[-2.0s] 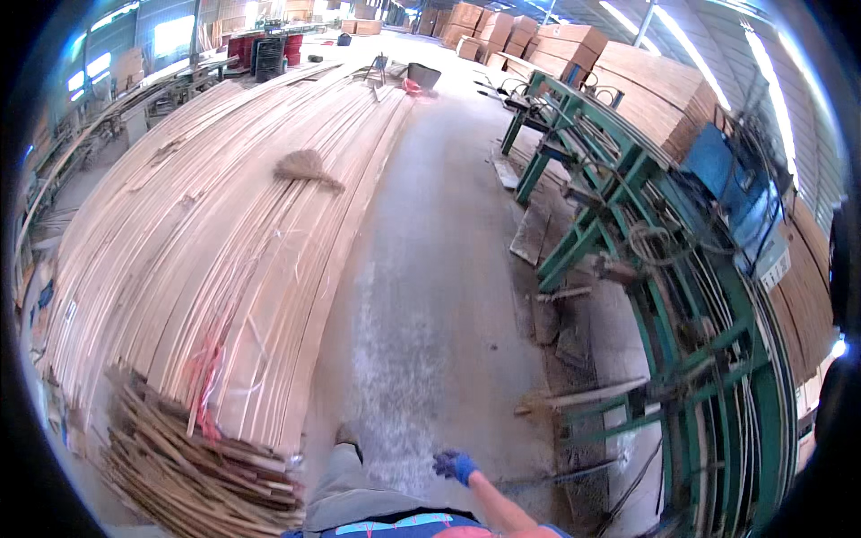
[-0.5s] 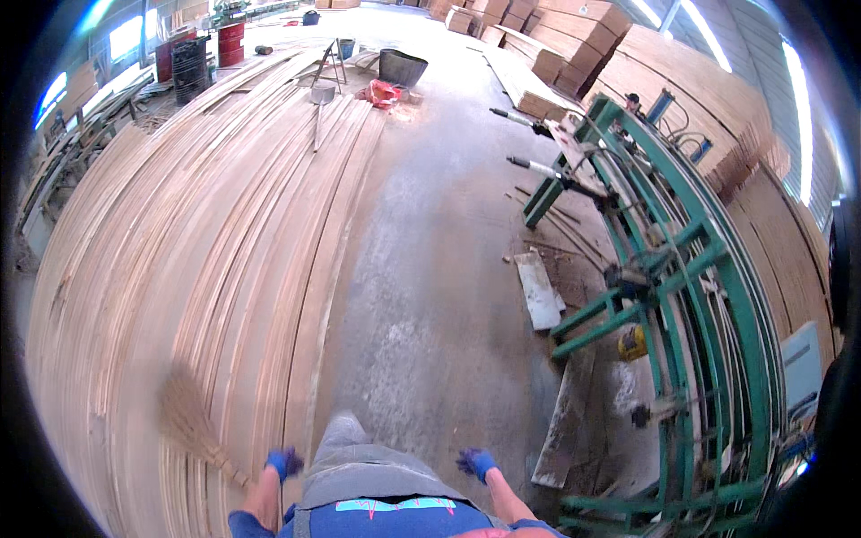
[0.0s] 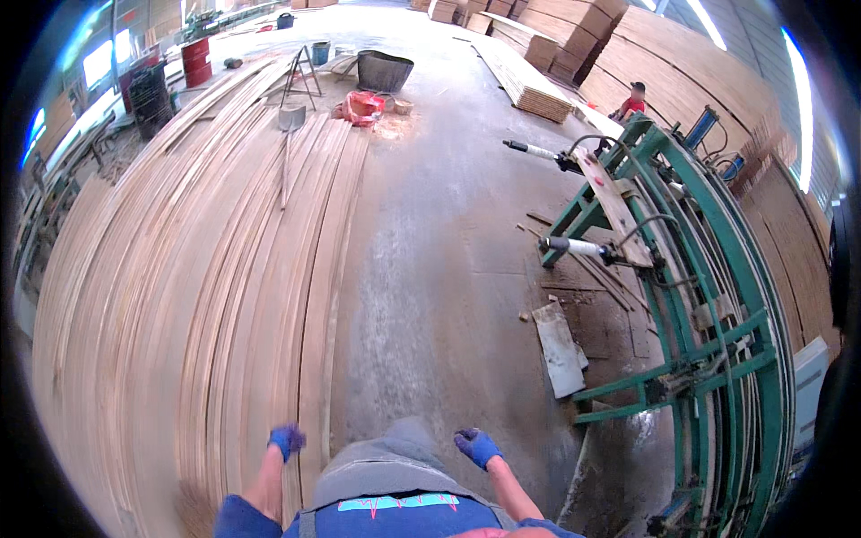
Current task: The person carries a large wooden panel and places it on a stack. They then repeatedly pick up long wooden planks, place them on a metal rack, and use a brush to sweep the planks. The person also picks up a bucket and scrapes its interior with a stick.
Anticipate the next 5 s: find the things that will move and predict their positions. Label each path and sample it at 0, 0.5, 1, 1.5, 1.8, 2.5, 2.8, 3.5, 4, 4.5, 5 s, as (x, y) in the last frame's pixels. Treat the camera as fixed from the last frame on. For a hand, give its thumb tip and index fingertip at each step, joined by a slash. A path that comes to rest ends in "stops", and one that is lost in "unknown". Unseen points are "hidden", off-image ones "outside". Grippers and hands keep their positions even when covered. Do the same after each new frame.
large glued wooden panel: (601, 122) (601, 122) (601, 122) (601, 122) (601, 122) (601, 122) (601, 122) (609, 140) (603, 145) (599, 176) (611, 146)
left hand: (294, 424)/(300, 430) (314, 306)/(319, 313) (368, 146)/(368, 151) (399, 150)/(396, 153) (427, 129)/(424, 132) (483, 98)/(482, 104) (515, 100)/(512, 108) (574, 116)/(575, 121) (568, 112)/(569, 117) (562, 108)/(562, 114) (573, 121)/(573, 127)
right hand: (456, 437)/(459, 434) (449, 241)/(450, 242) (459, 150)/(460, 153) (485, 124)/(485, 126) (500, 172)/(497, 175) (547, 139)/(544, 142) (546, 143)/(543, 144) (615, 167)/(612, 173) (595, 156)/(593, 161) (592, 145)/(591, 148) (612, 169)/(611, 176)

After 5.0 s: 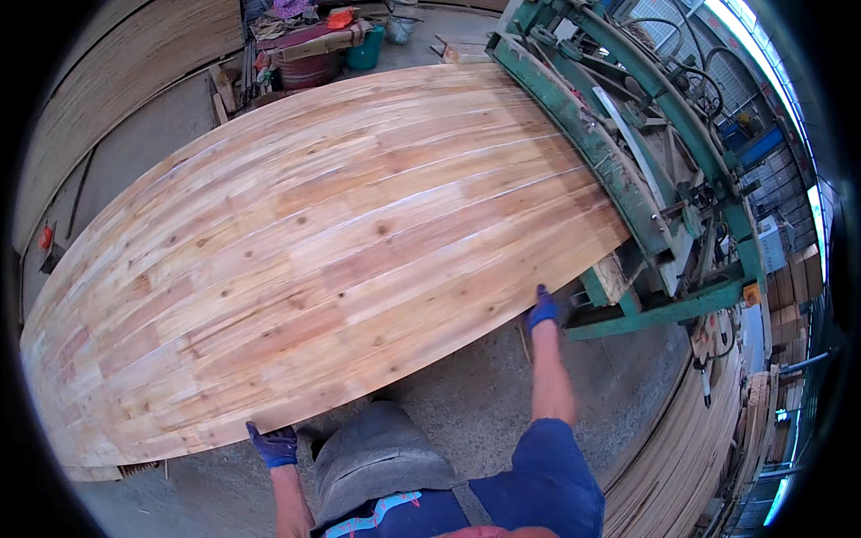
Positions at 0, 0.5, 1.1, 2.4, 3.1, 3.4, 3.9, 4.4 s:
large glued wooden panel: (289, 249) (273, 271) (158, 345) (175, 349) (184, 319) (186, 321) (200, 367) (219, 364)
left hand: (247, 425)/(260, 410) (253, 435)/(270, 412) (190, 434)/(200, 426) (208, 425)/(223, 423) (249, 414)/(263, 412) (250, 408)/(261, 407) (273, 410)/(284, 409) (268, 410)/(281, 407)
right hand: (543, 283)/(539, 281) (481, 340)/(455, 337) (443, 394)/(430, 392) (294, 399)/(296, 403) (314, 384)/(320, 389) (317, 376)/(321, 378) (346, 383)/(346, 385) (341, 389)/(341, 386)

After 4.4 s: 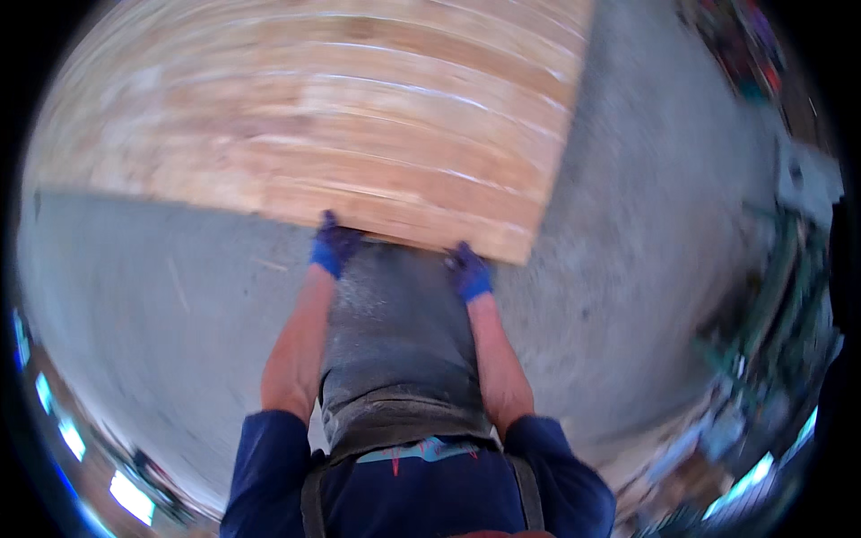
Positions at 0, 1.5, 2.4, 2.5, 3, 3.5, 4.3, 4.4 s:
large glued wooden panel: (303, 101) (339, 69) (339, 69) (339, 69) (339, 69) (339, 69) hidden hidden
left hand: (333, 207)/(353, 209) (488, 336)/(477, 341) (503, 402)/(501, 408) (505, 406)/(503, 412) (526, 395)/(524, 402) (587, 361)/(580, 367) (664, 390)/(658, 391) (667, 394)/(662, 394)
right hand: (458, 248)/(457, 243) (569, 421)/(568, 413) (561, 458)/(555, 455) (568, 454)/(562, 451) (587, 445)/(580, 443) (579, 442)/(575, 438) (589, 448)/(588, 445) (587, 448)/(585, 445)

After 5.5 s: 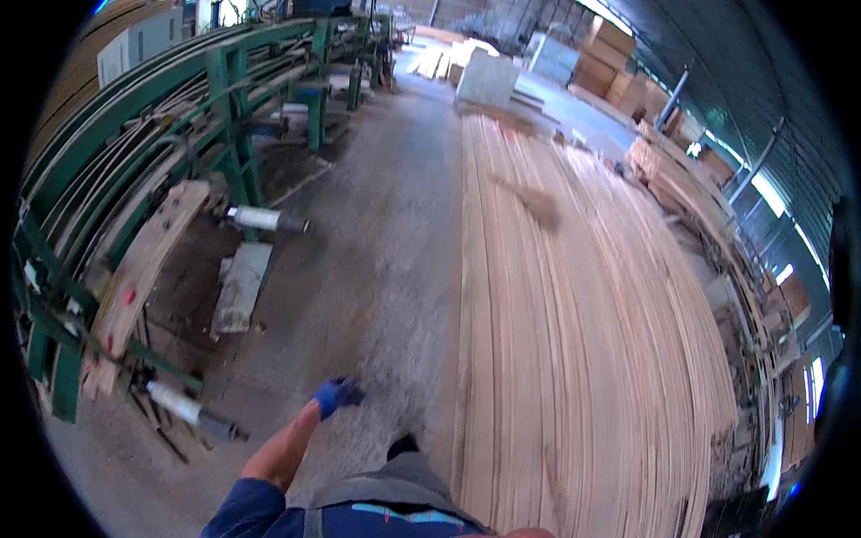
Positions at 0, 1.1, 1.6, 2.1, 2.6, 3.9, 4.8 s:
left hand: (348, 385)/(353, 395) (373, 180)/(377, 186) (394, 155)/(389, 159) (406, 115)/(408, 118) (404, 84)/(406, 86) (437, 45)/(438, 46) (428, 50)/(427, 52)
right hand: (464, 516)/(458, 516) (470, 219)/(465, 225) (464, 157)/(461, 160) (466, 118)/(464, 120) (458, 113)/(457, 115) (451, 82)/(451, 83) (444, 65)/(444, 67)

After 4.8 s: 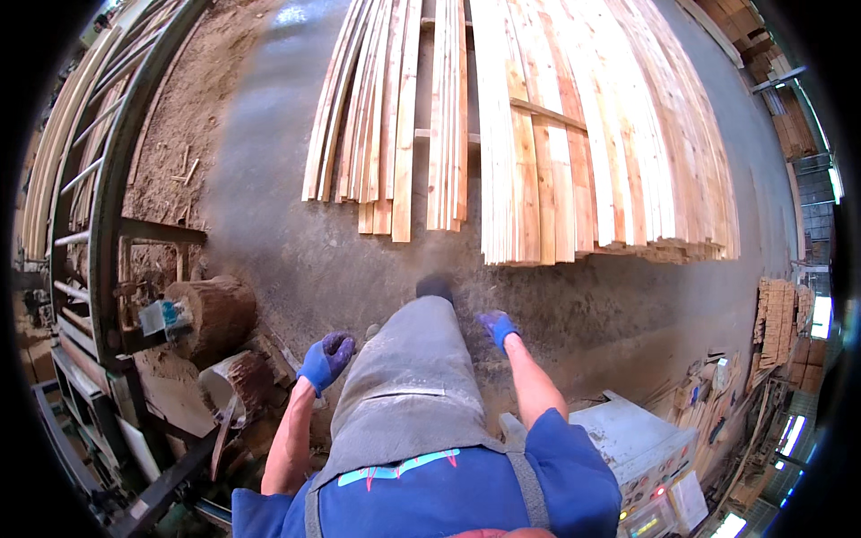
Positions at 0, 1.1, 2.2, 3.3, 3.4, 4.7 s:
long narrow wooden plank: (461, 114) (444, 64) (189, 4) (182, 13) (181, 16) (131, 57)
left hand: (348, 343)/(349, 341) (384, 242)/(375, 233) (183, 324)/(187, 329) (169, 321)/(168, 325) (171, 327)/(170, 331) (234, 395)/(236, 399)
right hand: (478, 314)/(479, 320) (455, 210)/(473, 217) (306, 64)/(299, 82) (241, 85)/(246, 85) (238, 87)/(243, 87) (165, 112)/(174, 109)

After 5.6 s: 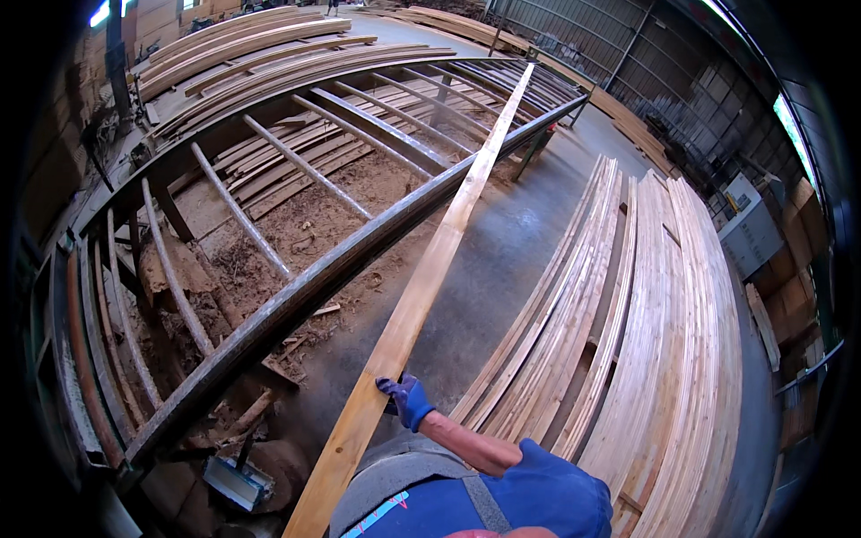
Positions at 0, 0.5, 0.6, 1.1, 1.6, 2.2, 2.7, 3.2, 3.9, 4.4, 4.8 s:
long narrow wooden plank: (437, 260) (444, 239) (441, 235) (391, 208) (358, 182) (361, 130) stops
long pale wooden plank: (588, 299) (588, 299) (588, 299) (588, 299) (588, 299) (588, 299) (588, 299) (514, 454) (567, 370) (506, 327) (509, 297)
left hand: outside (260, 537)/(257, 537) outside (214, 423)/(204, 427) (203, 322)/(192, 332) (321, 263)/(334, 252) (423, 465)/(422, 456) (453, 470)/(461, 460) (520, 413)/(508, 426) (312, 469)/(311, 467) (344, 460)/(337, 432)
right hand: (381, 379)/(380, 376) (392, 334)/(389, 334) (388, 333)/(384, 331) (380, 313)/(375, 321) (414, 375)/(410, 379) (453, 456)/(446, 458) outside (479, 523)/(470, 527) (471, 493)/(466, 494) (498, 370)/(477, 374) (433, 346)/(427, 351)

